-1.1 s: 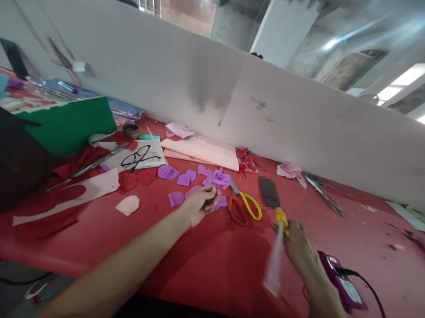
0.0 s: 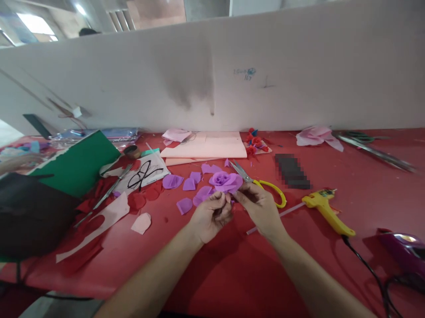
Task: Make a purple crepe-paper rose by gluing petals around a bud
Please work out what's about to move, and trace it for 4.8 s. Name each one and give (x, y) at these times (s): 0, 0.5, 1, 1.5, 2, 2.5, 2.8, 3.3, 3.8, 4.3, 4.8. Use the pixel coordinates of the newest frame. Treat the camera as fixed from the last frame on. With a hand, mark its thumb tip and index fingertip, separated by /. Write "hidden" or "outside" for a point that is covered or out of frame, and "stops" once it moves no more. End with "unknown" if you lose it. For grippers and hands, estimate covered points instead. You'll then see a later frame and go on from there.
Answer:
purple crepe-paper rose: (226, 182) (228, 184) (228, 186) (228, 192) (237, 207) (232, 200) (227, 183) (234, 188) (239, 184) (232, 186) (237, 185)
left hand: (228, 195)/(228, 201) (231, 198)/(227, 204) (232, 200)/(228, 203) (231, 206)/(227, 204) (235, 211)/(236, 206) (235, 208)/(235, 205) (230, 198)/(227, 196) (234, 198)/(237, 199) (222, 188)/(220, 191) (223, 190)/(222, 200) (217, 188)/(219, 199)
right hand: (234, 192)/(234, 195) (233, 194)/(233, 193) (240, 192)/(241, 190) (253, 186)/(244, 200) (264, 178)/(249, 189) (268, 178)/(264, 185) (237, 196)/(236, 190) (232, 200)/(231, 193) (239, 194)/(238, 190) stops

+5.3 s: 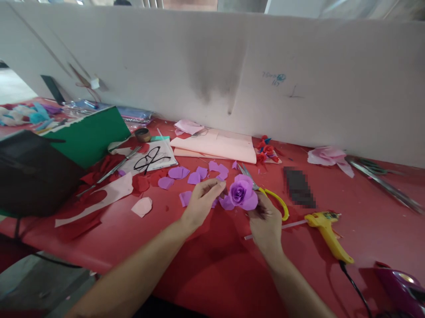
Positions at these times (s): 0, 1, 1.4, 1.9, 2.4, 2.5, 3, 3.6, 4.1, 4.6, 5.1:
purple crepe-paper rose: (242, 193) (242, 192) (241, 192) (242, 190) (243, 192) (242, 192) (249, 187) (245, 194) (241, 197) (249, 184) (252, 182)
left hand: (226, 185)/(226, 197) (230, 190)/(227, 200) (231, 194)/(228, 204) (230, 197)/(230, 201) (228, 186)/(226, 201) (229, 186)/(226, 200) (222, 184)/(222, 183) (223, 182)/(217, 195) (229, 189)/(227, 198) (219, 182)/(218, 189) (226, 188)/(226, 186)
right hand: (244, 203)/(241, 198) (242, 202)/(242, 194) (246, 202)/(243, 199) (242, 200)/(242, 196) (240, 202)/(241, 192) (240, 204)/(240, 194) (241, 199)/(242, 189) (244, 203)/(244, 196) (240, 205)/(239, 196) (242, 197)/(244, 190) (248, 196)/(251, 198)

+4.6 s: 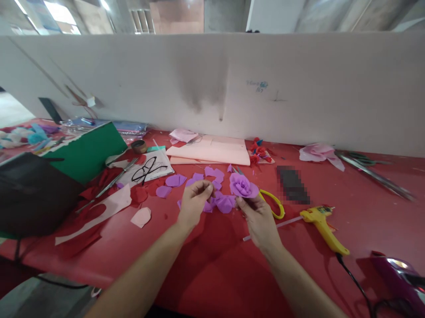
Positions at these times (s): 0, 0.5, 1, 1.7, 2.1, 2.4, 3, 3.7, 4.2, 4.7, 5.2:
purple crepe-paper rose: (242, 186) (244, 183) (236, 188) (233, 204) (231, 211) (227, 203) (227, 182) (219, 176) (223, 183) (193, 160) (115, 155)
left hand: (214, 187)/(213, 193) (221, 191)/(221, 189) (228, 194)/(224, 206) (233, 211)/(227, 215) (234, 211)/(233, 213) (234, 204)/(229, 202) (228, 194)/(223, 199) (235, 203)/(230, 193) (236, 207)/(232, 200) (199, 173)/(198, 176) (131, 162)/(132, 169)
right hand: (237, 199)/(238, 192) (241, 197)/(244, 199) (237, 202)/(237, 202) (232, 211)/(234, 206) (231, 210)/(230, 205) (230, 208)/(231, 204) (231, 204)/(232, 199) (231, 206)/(229, 199) (251, 196)/(250, 203) (234, 205)/(233, 211) (216, 193)/(213, 190)

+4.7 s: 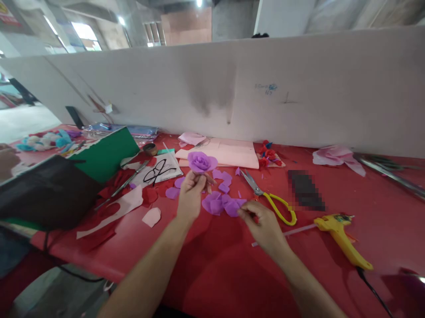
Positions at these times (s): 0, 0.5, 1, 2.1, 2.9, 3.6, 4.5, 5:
purple crepe-paper rose: (202, 163) (129, 157) (126, 159) (143, 160) (153, 162) (167, 164) (236, 207) (234, 208)
purple crepe-paper petal: (180, 183) (180, 183) (180, 184) (183, 180) (191, 176) (206, 180) (247, 244) (238, 240)
left hand: (207, 175)/(206, 178) (144, 164)/(144, 171) (148, 168)/(144, 169) (159, 168)/(158, 168) (170, 171)/(168, 170) (181, 178)/(179, 175) (248, 235)/(247, 233) (238, 234)/(238, 234)
right hand: (242, 209)/(241, 214) (223, 196)/(220, 192) (182, 189)/(180, 181) (186, 184)/(184, 180) (196, 177)/(196, 176) (208, 180)/(210, 180) (277, 238)/(271, 233) (333, 241)/(346, 230)

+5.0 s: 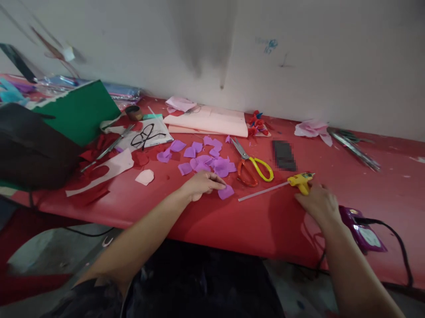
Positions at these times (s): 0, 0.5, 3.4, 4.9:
yellow hot glue gun: (301, 181) (313, 194) (256, 214) hidden
right hand: (297, 191)/(307, 183) (298, 201)/(292, 198) (248, 222)/(246, 220) unknown

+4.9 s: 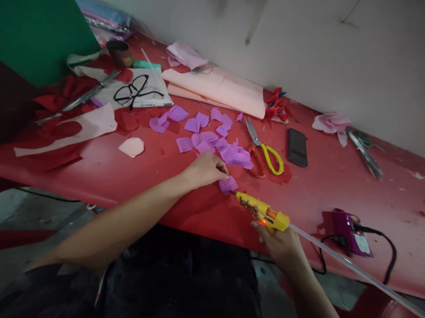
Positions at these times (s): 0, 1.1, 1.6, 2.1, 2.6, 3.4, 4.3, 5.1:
yellow hot glue gun: hidden hidden (262, 202) (292, 192) (316, 183) stops
purple crepe-paper rose: (236, 156) (236, 156) (236, 156) (233, 149) (267, 136) (247, 113) (236, 125) (233, 122)
purple crepe-paper petal: (228, 185) (226, 184) (227, 183) (229, 175) (255, 162) (264, 144) (262, 141) (269, 139)
left hand: (224, 177)/(227, 178) (225, 177)/(227, 178) (223, 177)/(228, 179) (228, 169)/(229, 169) (261, 159)/(257, 143) (246, 134)/(240, 141) (257, 150)/(252, 150) (243, 137)/(241, 147)

